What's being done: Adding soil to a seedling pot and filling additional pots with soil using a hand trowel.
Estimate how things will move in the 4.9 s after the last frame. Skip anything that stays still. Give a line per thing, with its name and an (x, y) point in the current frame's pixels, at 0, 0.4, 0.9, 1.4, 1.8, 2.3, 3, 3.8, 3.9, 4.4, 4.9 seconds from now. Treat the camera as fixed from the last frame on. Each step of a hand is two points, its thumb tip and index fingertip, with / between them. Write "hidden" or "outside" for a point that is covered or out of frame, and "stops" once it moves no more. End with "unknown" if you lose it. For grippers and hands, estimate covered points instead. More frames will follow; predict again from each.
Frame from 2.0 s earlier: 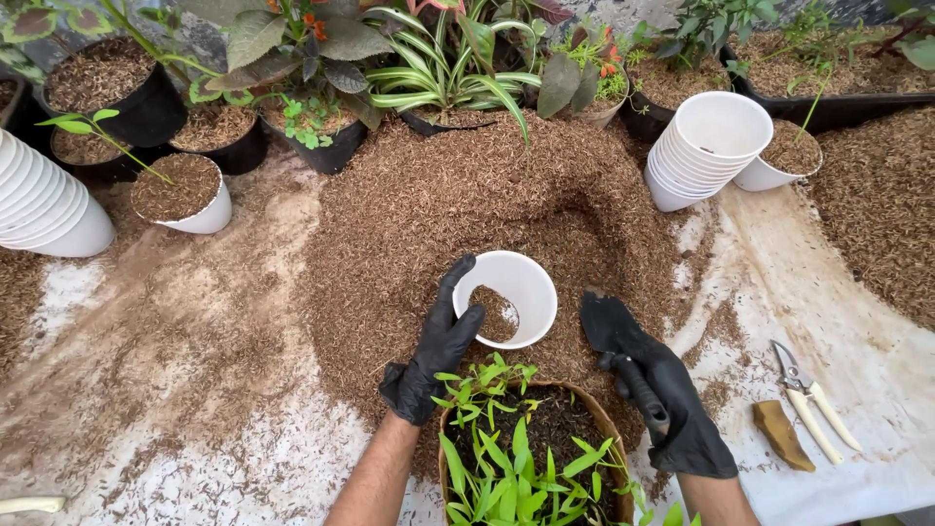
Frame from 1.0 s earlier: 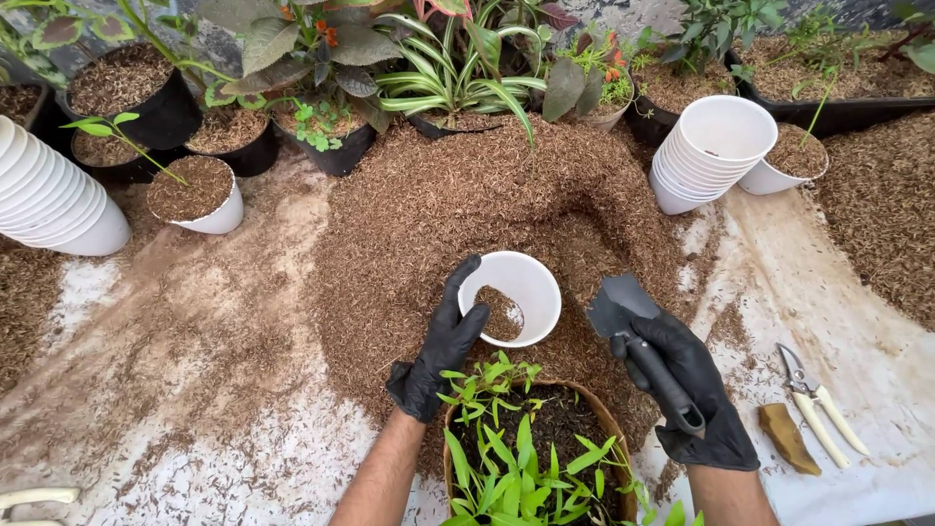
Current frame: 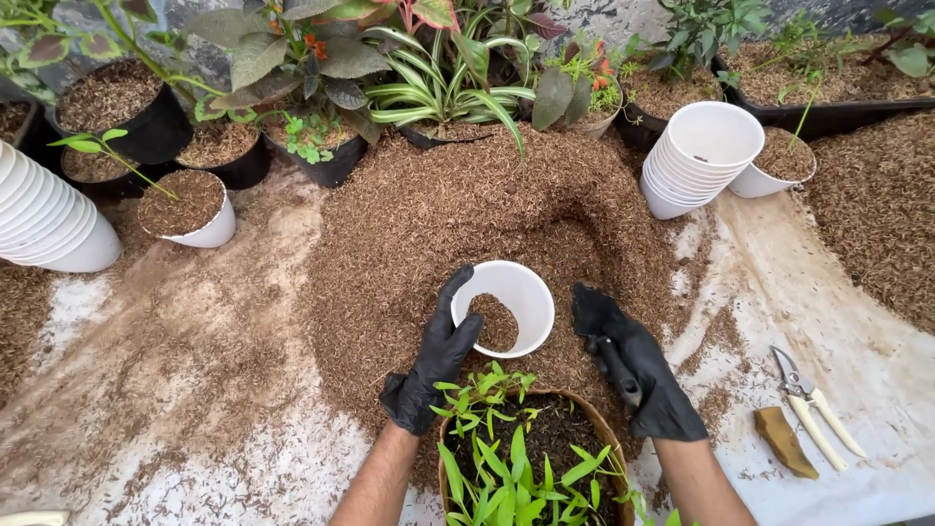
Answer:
black hand trowel: (603, 339) (592, 303) (615, 343) (603, 347) (603, 345) (586, 311) (624, 323) (611, 363) (602, 349) (588, 300) (608, 307)
right hand: (611, 320)/(599, 320) (602, 291)/(592, 287) (622, 326)/(607, 313) (617, 326)/(603, 312) (610, 325)/(600, 324) (588, 294)/(586, 286) (632, 313)/(622, 290) (624, 345)/(614, 342) (613, 331)/(601, 332) (598, 287)/(592, 283) (618, 294)/(607, 284)

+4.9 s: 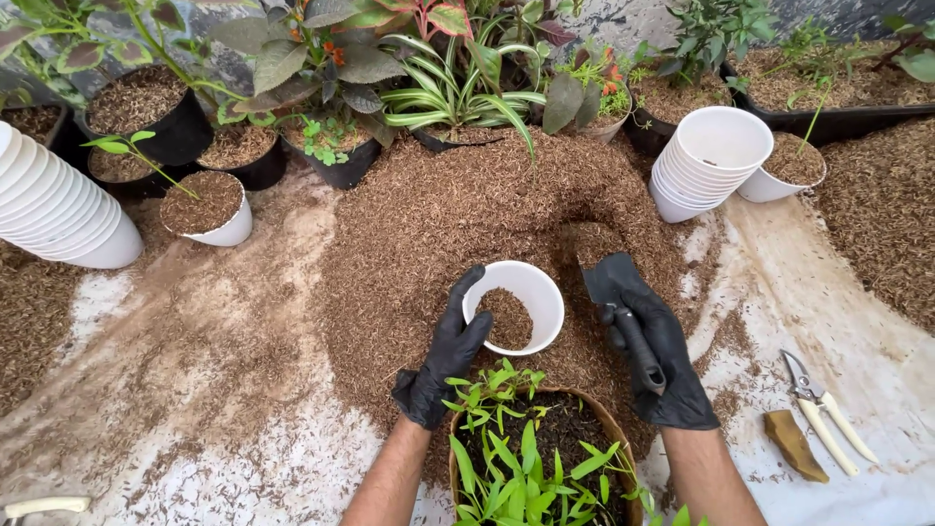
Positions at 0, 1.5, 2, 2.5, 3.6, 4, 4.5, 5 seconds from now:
black hand trowel: (618, 304) (591, 298) (612, 305) (582, 351) (602, 315) (617, 319) (586, 345) (636, 380)
right hand: (629, 291)/(618, 282) (602, 291)/(596, 286) (623, 291)/(611, 281) (588, 338)/(570, 324) (607, 300)/(596, 287) (627, 298)/(614, 282) (587, 333)/(573, 305) (645, 362)/(630, 349)

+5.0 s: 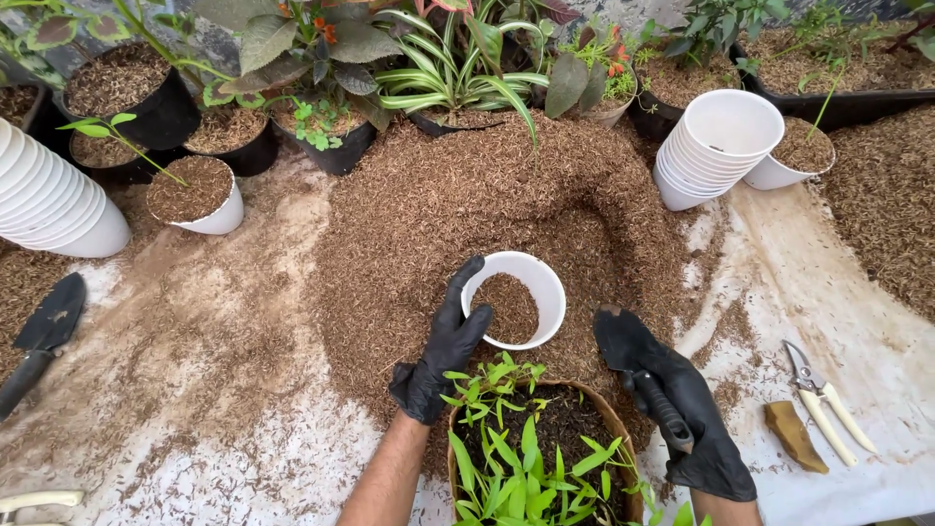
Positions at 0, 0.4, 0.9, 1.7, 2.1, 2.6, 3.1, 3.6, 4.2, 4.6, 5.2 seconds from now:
black hand trowel: (637, 374) (615, 329) (606, 302) (591, 344) (629, 364) (607, 310) (614, 304) (588, 338) (619, 345) (603, 307) (622, 322)
right hand: (646, 356)/(631, 342) (622, 306)/(610, 306) (615, 290)/(608, 281) (587, 330)/(570, 316) (639, 344)/(628, 332) (607, 290)/(600, 283) (623, 291)/(610, 283) (597, 329)/(586, 302) (627, 325)/(618, 323) (610, 291)/(604, 288) (632, 311)/(620, 295)

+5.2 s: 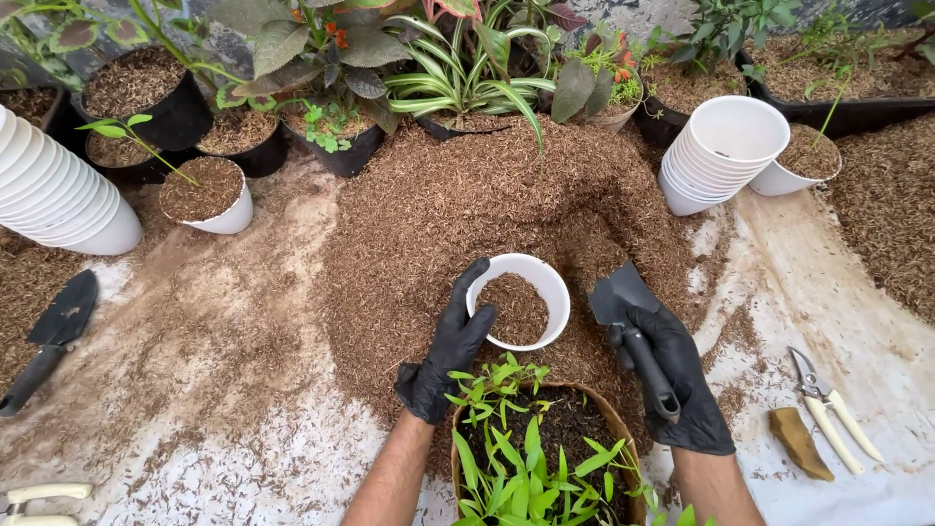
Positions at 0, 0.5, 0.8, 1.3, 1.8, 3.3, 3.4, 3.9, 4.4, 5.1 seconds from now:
black hand trowel: (627, 324) (600, 346) (634, 364) (612, 316) (627, 311) (579, 259) (590, 245) (551, 240) (569, 244) (555, 238)
left hand: (492, 306)/(485, 266) (496, 313)/(484, 263) (494, 313)/(487, 263) (493, 307)/(486, 266) (492, 307)/(485, 267) (488, 275)/(490, 260) (489, 278)/(489, 262) (493, 284)/(494, 264) (500, 279)/(497, 264) (516, 281)/(504, 268)
right hand: (637, 313)/(625, 298) (611, 336)/(601, 303) (644, 351)/(634, 330) (621, 303)/(614, 297) (636, 300)/(627, 286) (519, 280)/(528, 272) (523, 263)/(538, 251) (502, 247)/(498, 271) (526, 247)/(513, 262) (507, 250)/(511, 244)

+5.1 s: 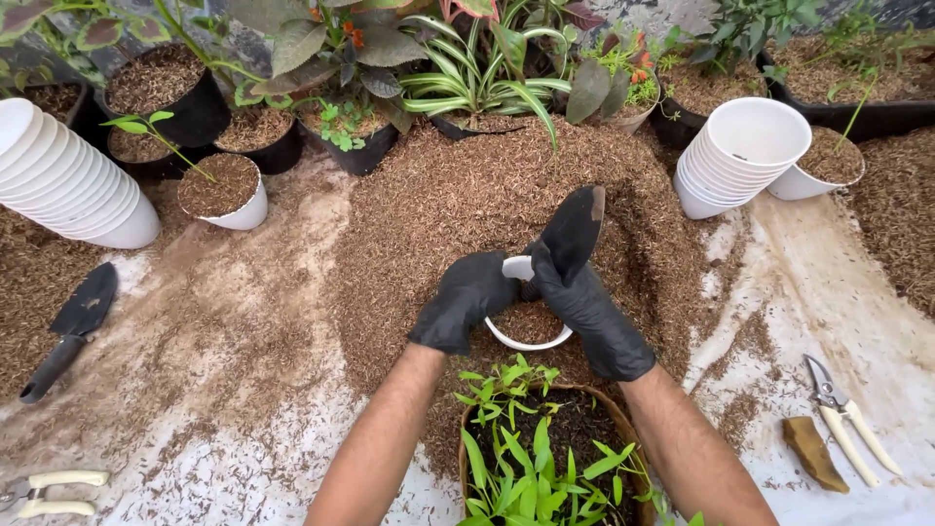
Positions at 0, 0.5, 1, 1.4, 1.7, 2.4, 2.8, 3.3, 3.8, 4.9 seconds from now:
black hand trowel: (564, 245) (590, 237) (569, 249) (606, 234) (585, 252) (606, 242) (591, 254) (584, 257) (581, 255) (589, 255)
right hand: (514, 256)/(519, 250) (558, 227)/(536, 229) (519, 260)/(520, 260) (568, 229)/(546, 244) (551, 257)/(542, 249) (567, 235)/(550, 241) (554, 251)/(538, 254) (539, 256)/(541, 258) (547, 265)/(543, 251) (547, 250)/(535, 257)

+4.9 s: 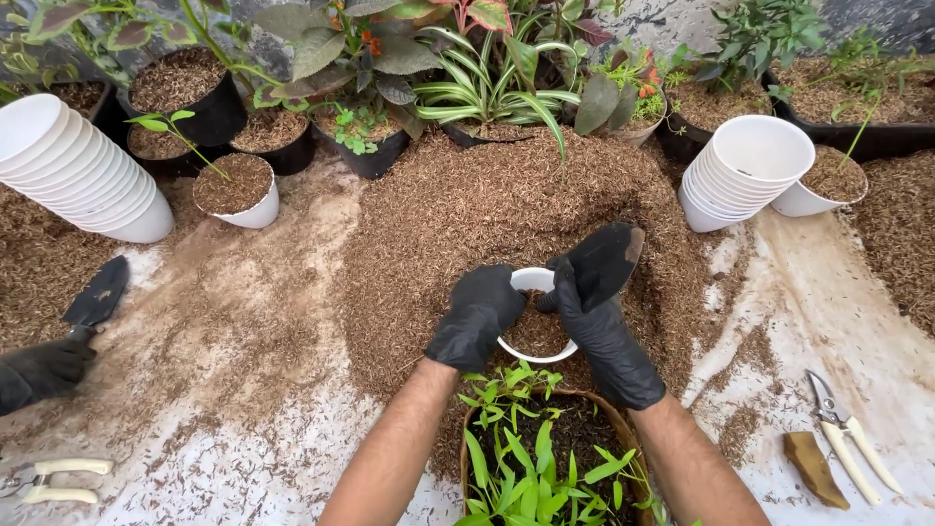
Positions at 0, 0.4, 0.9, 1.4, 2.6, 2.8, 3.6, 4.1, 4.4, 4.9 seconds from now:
black hand trowel: (590, 270) (588, 281) (597, 281) (579, 278) (608, 262) (604, 269) (608, 270) (597, 283) (587, 290) (601, 284)
left hand: (522, 305)/(517, 287) (529, 301)/(532, 284) (519, 306)/(510, 289) (541, 303)/(538, 290) (518, 304)/(519, 290) (517, 301)/(512, 289) (526, 303)/(521, 292) (536, 304)/(525, 285) (538, 312)/(540, 288) (520, 304)/(515, 286)
right hand: (550, 264)/(537, 271) (533, 276)/(542, 273) (566, 276)/(561, 267) (531, 273)/(541, 267) (568, 246)/(554, 258) (568, 268)/(565, 258) (567, 260)/(558, 260) (561, 289)/(557, 269) (554, 295)/(554, 269) (571, 282)/(562, 269)

